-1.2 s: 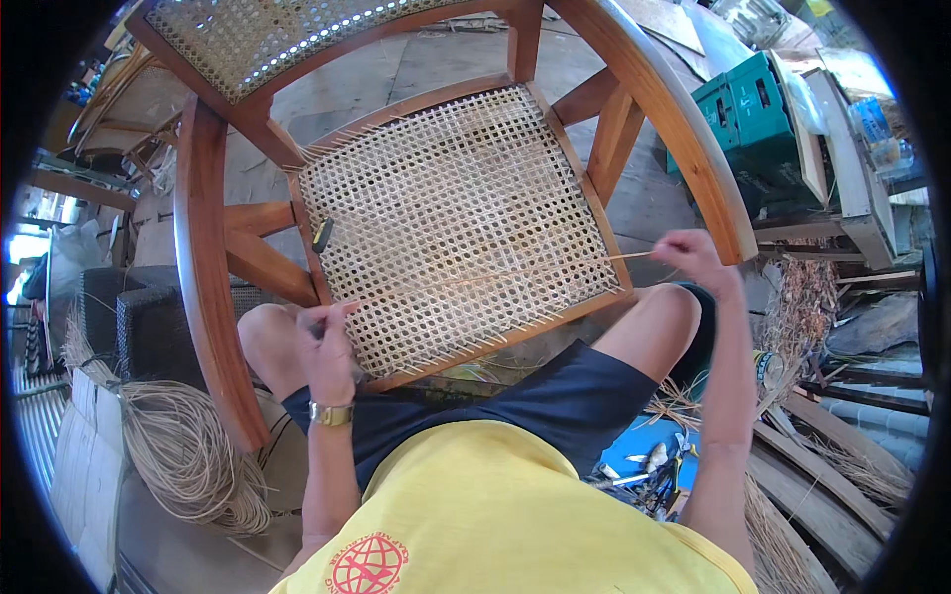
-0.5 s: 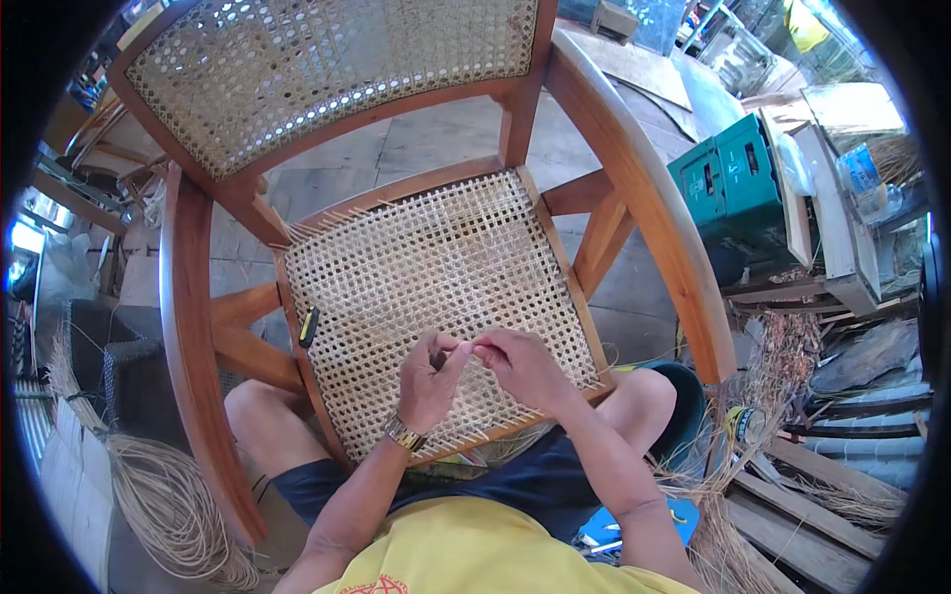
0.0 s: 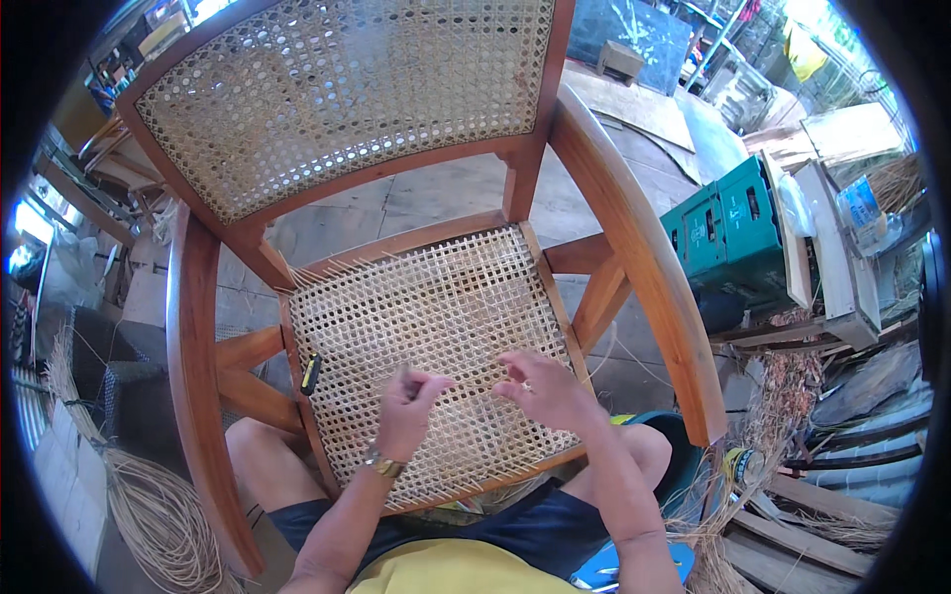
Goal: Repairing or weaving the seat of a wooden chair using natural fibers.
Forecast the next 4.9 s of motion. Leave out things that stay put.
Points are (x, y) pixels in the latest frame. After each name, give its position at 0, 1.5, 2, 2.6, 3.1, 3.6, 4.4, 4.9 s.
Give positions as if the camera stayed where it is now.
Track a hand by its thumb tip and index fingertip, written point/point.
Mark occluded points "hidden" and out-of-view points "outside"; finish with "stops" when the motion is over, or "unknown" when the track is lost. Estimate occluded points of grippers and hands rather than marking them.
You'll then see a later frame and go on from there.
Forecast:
thin rattan strand: (513, 385) (568, 350) (564, 347) (563, 347) (555, 346) (552, 349) (547, 341) (557, 345)
small metal weaving tool: (407, 380) hidden (536, 352) (534, 354) (540, 352) (536, 352) (482, 332) (519, 344)
left hand: (433, 377)/(430, 383) (524, 348)/(515, 351) (531, 351)/(516, 353) (530, 354)/(512, 354) (527, 356)/(512, 364) (531, 354)/(519, 371) (514, 340)/(476, 339) (509, 336)/(502, 340)
right hand: (507, 380)/(509, 364) (582, 353)/(583, 350) (580, 347)/(577, 345) (580, 346)/(577, 343) (573, 352)/(568, 349) (569, 356)/(565, 357) (566, 350)/(568, 314) (570, 352)/(569, 348)

